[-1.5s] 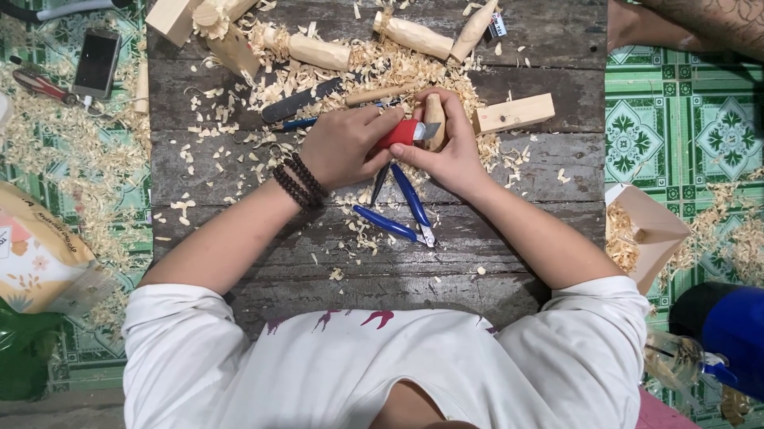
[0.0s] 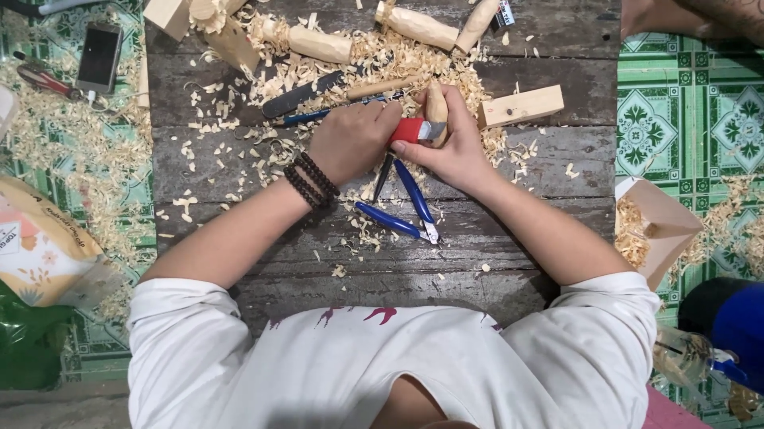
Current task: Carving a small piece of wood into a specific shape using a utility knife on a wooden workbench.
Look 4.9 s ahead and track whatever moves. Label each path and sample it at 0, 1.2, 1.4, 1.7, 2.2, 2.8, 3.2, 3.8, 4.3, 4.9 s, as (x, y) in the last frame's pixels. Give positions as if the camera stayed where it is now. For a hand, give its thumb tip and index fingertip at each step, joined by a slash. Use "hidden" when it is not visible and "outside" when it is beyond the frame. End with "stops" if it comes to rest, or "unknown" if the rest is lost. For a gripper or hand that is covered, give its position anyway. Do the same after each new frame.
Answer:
left hand: (399, 131)/(390, 123) (390, 128)/(387, 114) (389, 136)/(385, 125) (392, 125)/(381, 117) (384, 129)/(382, 119) (394, 130)/(382, 122) (387, 143)/(382, 125) (390, 138)/(380, 119) (402, 144)/(387, 121) (402, 145)/(388, 124)
right hand: (392, 143)/(418, 97) (385, 140)/(412, 110) (392, 143)/(426, 96) (392, 136)/(417, 109) (390, 141)/(419, 108) (392, 143)/(419, 108) (391, 142)/(421, 95) (386, 137)/(412, 108) (392, 139)/(422, 82) (394, 139)/(428, 74)

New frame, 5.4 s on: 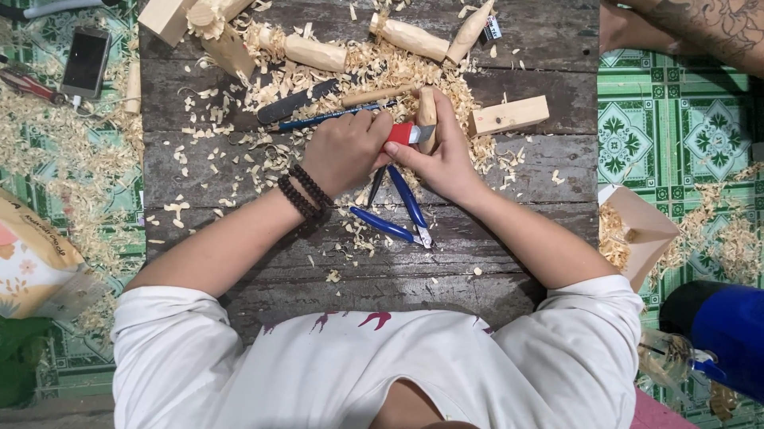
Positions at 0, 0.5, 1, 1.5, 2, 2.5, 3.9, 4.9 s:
right hand: (387, 147)/(415, 92) (389, 137)/(414, 102) (387, 145)/(416, 94) (384, 149)/(408, 103) (383, 150)/(407, 114) (387, 147)/(415, 105) (385, 150)/(417, 106) (385, 150)/(411, 121)

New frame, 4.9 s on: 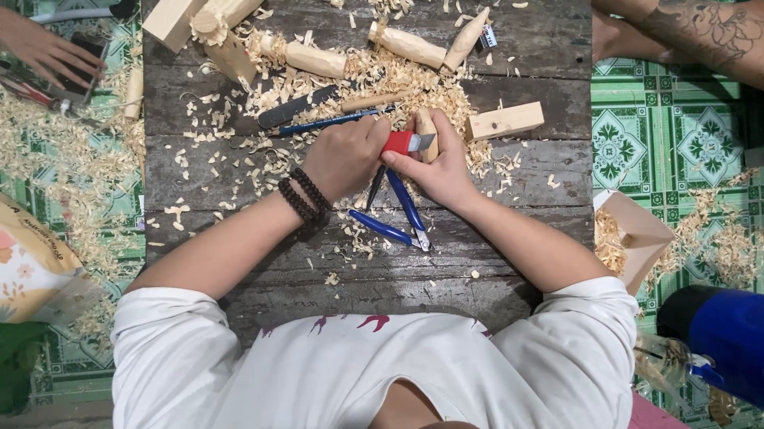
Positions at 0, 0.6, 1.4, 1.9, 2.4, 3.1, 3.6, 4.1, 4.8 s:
right hand: (383, 154)/(409, 126) (384, 149)/(407, 128) (385, 153)/(409, 124) (388, 153)/(414, 113) (387, 155)/(414, 116) (386, 151)/(407, 126) (387, 151)/(415, 109) (384, 155)/(411, 115) (385, 155)/(410, 124)

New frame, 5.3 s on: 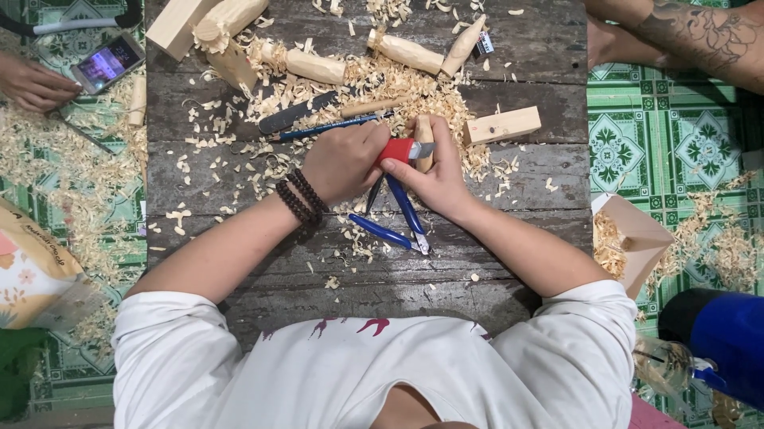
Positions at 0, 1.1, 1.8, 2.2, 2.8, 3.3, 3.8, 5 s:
left hand: (392, 161)/(384, 143) (392, 162)/(385, 141) (385, 152)/(383, 141) (384, 143)/(382, 141) (384, 141)/(381, 140) (396, 155)/(383, 141) (396, 160)/(386, 142) (395, 161)/(399, 132)
right hand: (382, 161)/(409, 122) (384, 160)/(416, 110) (381, 165)/(414, 123) (383, 164)/(412, 130) (390, 155)/(417, 122) (388, 156)/(416, 106) (386, 160)/(420, 97) (384, 158)/(412, 120)

